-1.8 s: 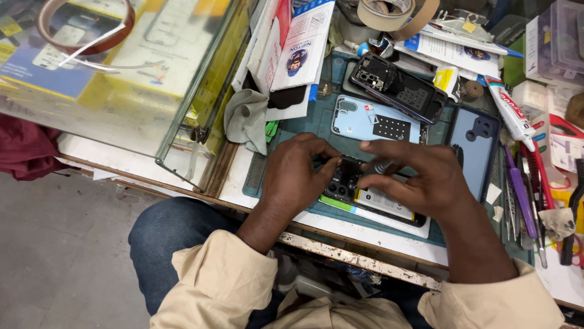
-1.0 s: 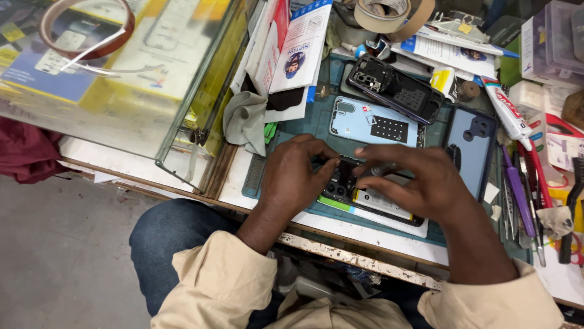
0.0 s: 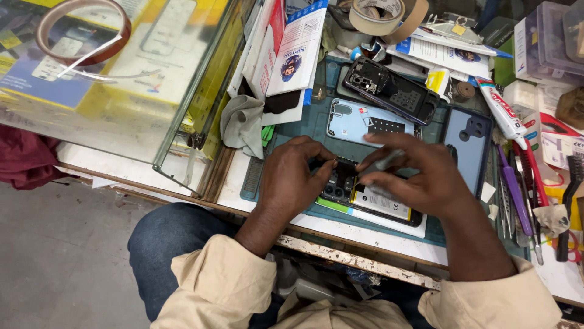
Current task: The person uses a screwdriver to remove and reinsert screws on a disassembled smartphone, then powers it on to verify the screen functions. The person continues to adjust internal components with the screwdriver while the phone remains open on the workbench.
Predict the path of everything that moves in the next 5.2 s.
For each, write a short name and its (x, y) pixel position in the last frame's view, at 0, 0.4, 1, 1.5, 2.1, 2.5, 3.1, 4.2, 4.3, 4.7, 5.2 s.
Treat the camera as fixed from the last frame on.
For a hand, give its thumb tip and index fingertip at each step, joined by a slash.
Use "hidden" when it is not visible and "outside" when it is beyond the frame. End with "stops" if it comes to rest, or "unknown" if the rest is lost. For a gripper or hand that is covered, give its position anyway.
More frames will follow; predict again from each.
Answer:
grey precision screwdriver: (383, 163) (395, 143) (388, 148) (385, 147) (376, 142) (367, 145) (362, 136) (361, 139) (359, 138) (360, 138) (389, 168)
left hand: (331, 165)/(329, 161) (344, 166)/(342, 161) (345, 169)/(345, 162) (341, 167)/(344, 164) (327, 167)/(324, 148) (328, 169)/(323, 156) (330, 168)/(326, 156) (326, 169)/(322, 159) (326, 169)/(321, 158) (327, 169)/(321, 160) (328, 169)/(324, 156)
right hand: (368, 180)/(368, 139) (383, 152)/(400, 114) (384, 159)/(396, 127) (379, 158)/(389, 123) (366, 153)/(379, 117) (360, 154)/(367, 119) (350, 150)/(357, 93) (340, 151)/(352, 109) (346, 156)/(353, 107) (341, 153)/(354, 109) (368, 191)/(382, 168)

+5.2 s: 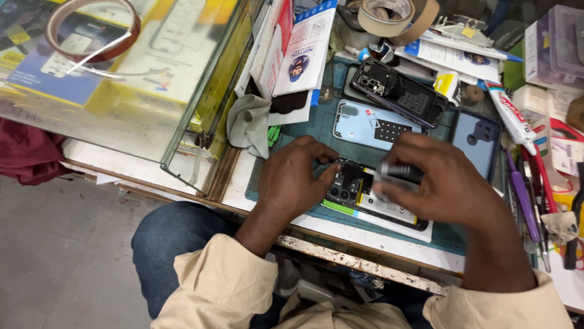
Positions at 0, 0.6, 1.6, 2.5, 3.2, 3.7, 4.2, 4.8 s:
black smartphone with exposed battery: (374, 194) (372, 190) (441, 132) (401, 147) (402, 146) stops
grey precision screwdriver: (396, 171) (394, 189) hidden (432, 157) (431, 160) hidden hidden hidden
left hand: (334, 170)/(331, 157) (336, 216)/(342, 138) (391, 206)/(359, 114) (396, 203)/(363, 114) (395, 205)/(360, 114) (395, 206)/(363, 109) stops
right hand: (374, 193)/(389, 170) (376, 225)/(374, 164) (477, 161)/(417, 97) (417, 170)/(400, 138) (421, 173)/(401, 129) (421, 176)/(406, 121) (426, 180)/(406, 125) (423, 178)/(407, 119)

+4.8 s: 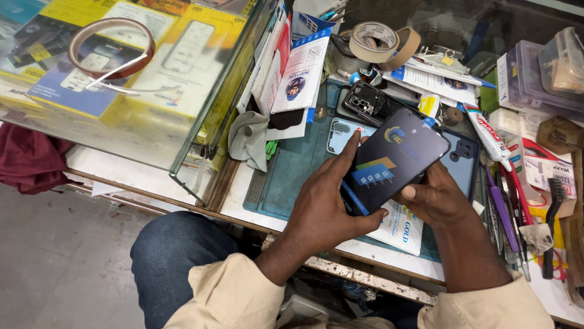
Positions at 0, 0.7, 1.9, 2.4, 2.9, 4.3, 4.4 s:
black smartphone with exposed battery: (393, 162) (396, 164) (436, 151) (462, 146) (492, 143) (434, 164) (434, 163)
green and white Gold packet: (391, 224) (391, 224) (391, 224) (375, 206) (355, 197) (374, 216) (374, 216)
left hand: (383, 217)/(354, 126) (383, 219)/(355, 129) (344, 187)/(344, 145) (335, 218)/(349, 190) (332, 162)/(332, 161) (396, 207)/(383, 141) (396, 208)/(383, 141)
right hand: (410, 190)/(395, 136) (411, 194)/(393, 141) (452, 182)/(408, 127) (495, 170)/(445, 117) (531, 169)/(482, 111) (482, 187)/(426, 122) (478, 185)/(427, 121)

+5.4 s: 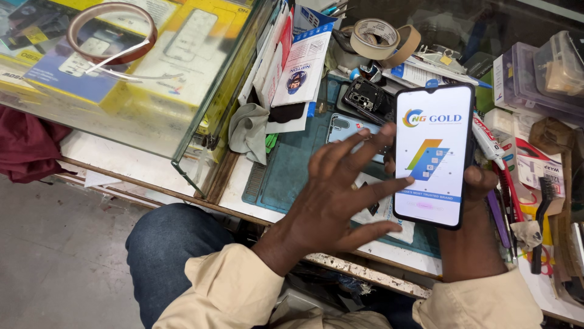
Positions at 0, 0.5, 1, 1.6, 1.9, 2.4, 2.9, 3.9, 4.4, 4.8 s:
black smartphone with exposed battery: (432, 156) (398, 161) (374, 167) (363, 165) (364, 166) (367, 163) (366, 164) (378, 175) (362, 191) (365, 196)
grey precision screwdriver: hidden hidden (398, 162) (391, 162) (394, 161) (388, 157) (385, 158) (396, 166) (372, 180) (438, 132)
left hand: (399, 231)/(412, 181) (375, 181)/(344, 119) (375, 185)/(355, 128) (362, 190)/(368, 167) (360, 193)/(362, 187) (350, 183)/(356, 182) (346, 185)/(357, 181) (312, 192)/(311, 164) (312, 198)/(315, 169) (309, 198)/(319, 164)
right hand: (470, 178)/(424, 120) (421, 187)/(383, 148) (377, 196)/(368, 146) (371, 200)/(366, 145) (366, 200)/(370, 142) (364, 196)/(376, 138) (365, 195)/(375, 139) (386, 209)/(377, 159) (364, 223)/(364, 168) (424, 141)/(420, 128)

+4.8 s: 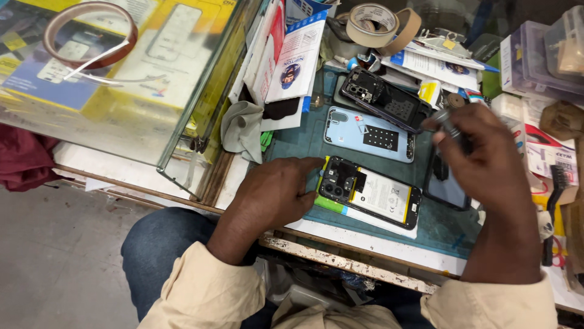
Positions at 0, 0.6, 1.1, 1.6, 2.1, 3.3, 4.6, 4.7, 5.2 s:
grey precision screwdriver: (447, 125) (423, 129) (428, 129) (389, 147) (385, 149) (380, 151) (367, 171) (367, 171) (364, 176)
left hand: (310, 198)/(320, 161) (306, 200)/(318, 159) (305, 195)/(322, 160) (342, 182)/(344, 161) (342, 175)/(340, 171) (340, 177)/(342, 170) (330, 190)/(329, 158) stops
right hand: (431, 135)/(427, 121) (410, 138)/(412, 120) (414, 136)/(420, 120) (385, 154)/(394, 137) (381, 156)/(390, 138) (374, 161)/(391, 114) (357, 188)/(355, 143) (357, 188)/(355, 143) (353, 196)/(351, 151)

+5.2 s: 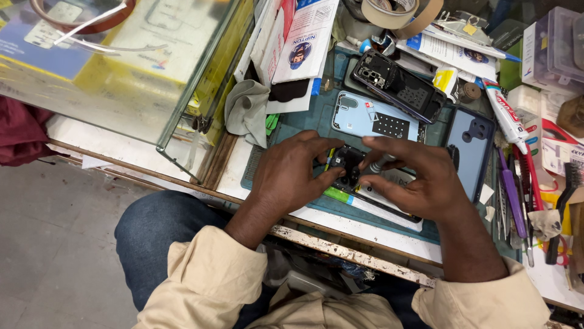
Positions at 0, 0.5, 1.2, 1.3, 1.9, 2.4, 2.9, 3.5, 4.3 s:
grey precision screwdriver: (378, 164) (379, 171) (378, 171) (377, 173) (379, 170) (409, 147) (469, 102) (452, 105) (446, 108)
left hand: (338, 175)/(340, 145) (337, 175)/(338, 145) (338, 175)/(338, 146) (337, 175)/(340, 144) (339, 175)/(340, 146) (347, 181)/(339, 148) (348, 186)/(339, 142) stops
right hand: (363, 183)/(366, 136) (379, 189)/(375, 149) (367, 192)/(367, 151) (373, 186)/(366, 147) (370, 186)/(369, 148) (393, 155)/(407, 114) (454, 103)/(494, 68) (437, 106)/(464, 85) (427, 110)/(453, 96)

